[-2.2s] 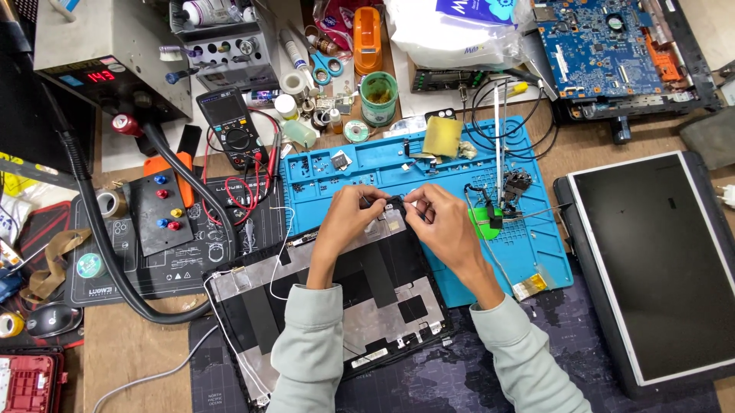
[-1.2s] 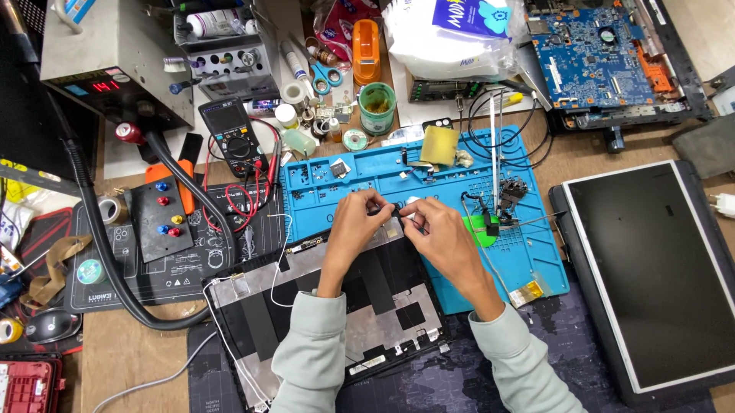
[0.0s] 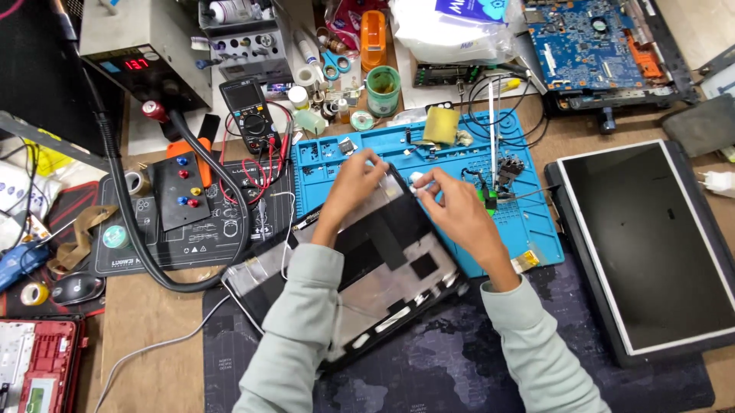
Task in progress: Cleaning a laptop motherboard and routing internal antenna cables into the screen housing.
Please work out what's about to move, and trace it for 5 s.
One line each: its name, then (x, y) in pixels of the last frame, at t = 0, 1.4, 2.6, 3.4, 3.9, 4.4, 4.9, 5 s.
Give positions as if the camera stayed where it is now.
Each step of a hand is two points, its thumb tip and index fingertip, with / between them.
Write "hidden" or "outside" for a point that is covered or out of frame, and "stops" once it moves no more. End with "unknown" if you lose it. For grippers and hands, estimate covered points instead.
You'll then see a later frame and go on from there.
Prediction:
black laptop screen housing with foil lining: (350, 273) (428, 307) (430, 304) (411, 303) stops
left hand: (385, 166)/(385, 170) (338, 233)/(336, 235) (338, 236)/(352, 236) (351, 243)/(363, 229) (350, 241)/(366, 227) (347, 241)/(365, 227) (358, 239)/(367, 227) (365, 234)/(373, 223)
right hand: (422, 197)/(419, 187) (356, 230)/(359, 227) (365, 226)/(367, 225) (386, 223)/(385, 219) (380, 220)/(380, 217) (383, 219)/(383, 215) (394, 215)/(394, 212) (393, 215)/(393, 212)

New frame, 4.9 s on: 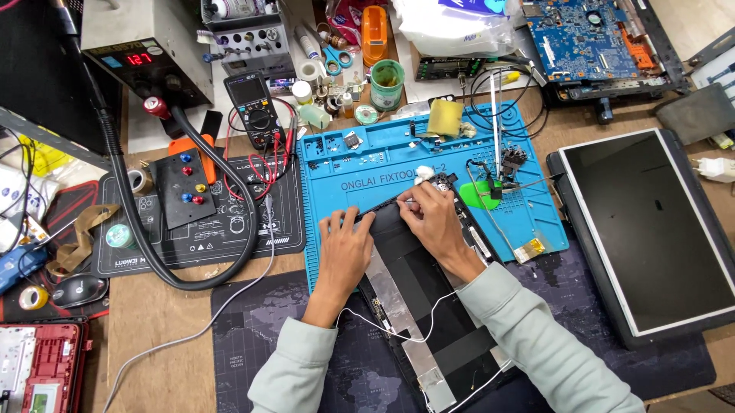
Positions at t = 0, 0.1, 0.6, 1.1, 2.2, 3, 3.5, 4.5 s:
black laptop screen housing with foil lining: (420, 293) (421, 291) (424, 289) (425, 288) (424, 290) (427, 289) (426, 289) (435, 309)
thin black antenna cable: hidden hidden (410, 209) (430, 207) (438, 204) (446, 212) (465, 247) (440, 234)
left hand: (364, 230)/(372, 218) (371, 225)/(379, 213) (374, 222)/(385, 207) (378, 221)/(393, 206) (379, 218)/(396, 203) (393, 217)/(405, 199) (393, 216)/(409, 198) (362, 258)/(371, 233)
right hand: (400, 205)/(400, 202) (399, 205)/(399, 202) (400, 209)/(398, 205) (415, 204)/(413, 200) (426, 196)/(423, 195) (422, 194)/(423, 192) (439, 188)/(439, 183) (408, 216)/(404, 205)

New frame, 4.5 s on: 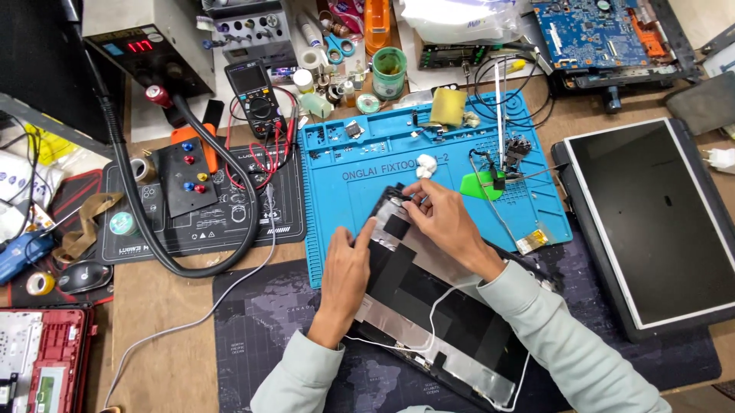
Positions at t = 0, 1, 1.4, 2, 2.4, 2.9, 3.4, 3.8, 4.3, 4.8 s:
thin black antenna cable: (442, 224) (426, 225) stops
left hand: (363, 248)/(373, 223) (356, 239)/(362, 226) (351, 236)/(357, 223) (354, 235)/(358, 222) (353, 234)/(358, 221) (352, 235)/(359, 223) (353, 236)/(359, 221) (354, 234)/(357, 215) stops
right hand: (410, 206)/(406, 194) (375, 208)/(377, 205) (377, 211)/(378, 213) (371, 210)/(371, 208) (367, 209)/(367, 205) (371, 213)/(370, 210) (366, 209)/(365, 206) (368, 212)/(367, 209) (370, 212)/(367, 209) (369, 216)/(366, 215)

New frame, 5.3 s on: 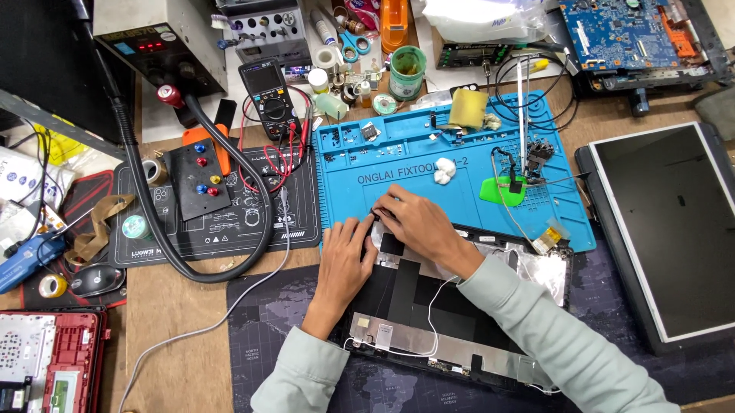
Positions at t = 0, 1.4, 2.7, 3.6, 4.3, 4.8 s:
thin black antenna cable: (443, 233) (443, 231) (442, 231) (444, 229) (448, 179) (463, 200)
left hand: (369, 237)/(374, 219) (368, 240)/(378, 213) (368, 242)/(378, 222) (370, 243)/(384, 218) (370, 239)/(383, 220) (381, 218)/(381, 204)
right hand: (379, 214)/(380, 212) (398, 209)/(391, 205) (390, 205)/(390, 202) (403, 209)/(400, 205) (493, 154)/(488, 146) (462, 234)/(462, 226)

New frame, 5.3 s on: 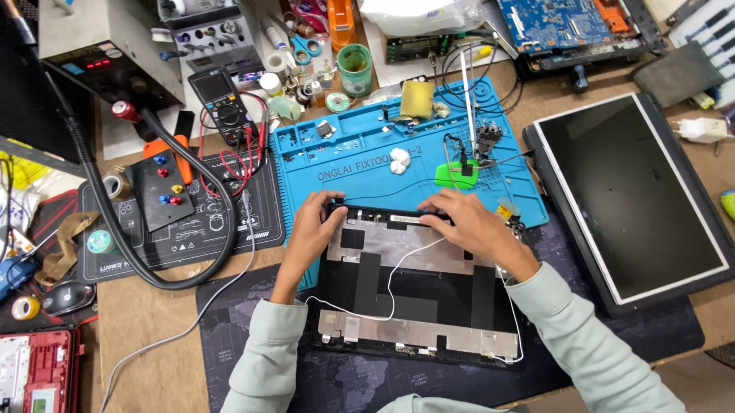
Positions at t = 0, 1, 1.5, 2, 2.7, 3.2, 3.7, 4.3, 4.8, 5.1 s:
black laptop screen housing with foil lining: (419, 285) (354, 241) (365, 255) (391, 269) (393, 225) (411, 257) (416, 233) (399, 255) stops
left hand: (343, 211)/(343, 197) (241, 240)/(235, 233) (248, 263)/(242, 258) (311, 278)/(315, 288) (316, 308)/(329, 320) (284, 247)/(289, 225) (324, 254)/(322, 240) (304, 279)/(295, 264) (306, 270)/(298, 276) (283, 254)/(288, 263)
right hand: (422, 220)/(420, 210) (456, 155)/(451, 136) (450, 195)/(451, 181) (470, 170)/(471, 155) (409, 157)/(402, 131) (368, 195)/(356, 188) (356, 193)/(344, 194) (330, 214)/(323, 218) (332, 214)/(328, 214) (310, 271)/(320, 260)

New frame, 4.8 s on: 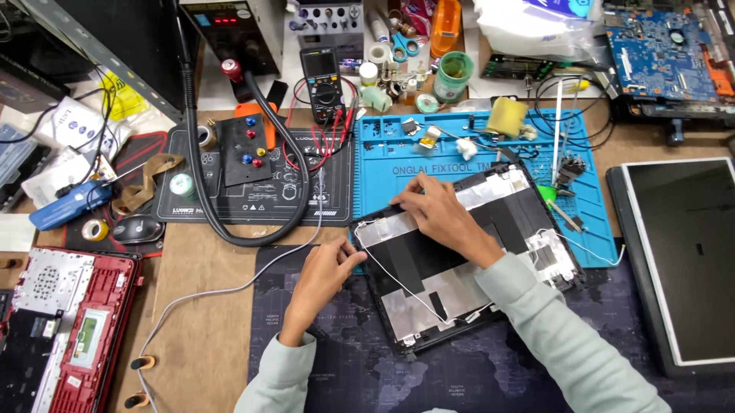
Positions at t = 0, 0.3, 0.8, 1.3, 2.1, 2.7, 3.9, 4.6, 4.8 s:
black laptop screen housing with foil lining: (463, 255) (464, 255) (463, 259) (476, 244) stops
left hand: (365, 255)/(355, 259) (350, 234)/(350, 244) (350, 242)/(349, 243) (370, 223)/(363, 217) (366, 218)/(362, 217) (364, 212)/(366, 216) (359, 224)/(365, 215) (357, 215)/(362, 215) (358, 215)/(364, 215)
right hand: (402, 208)/(398, 206) (371, 257)/(383, 249) (373, 269)/(378, 266) (376, 239)/(376, 241) (391, 222)/(388, 212) (392, 222)/(387, 212) (385, 221)/(378, 209) stops

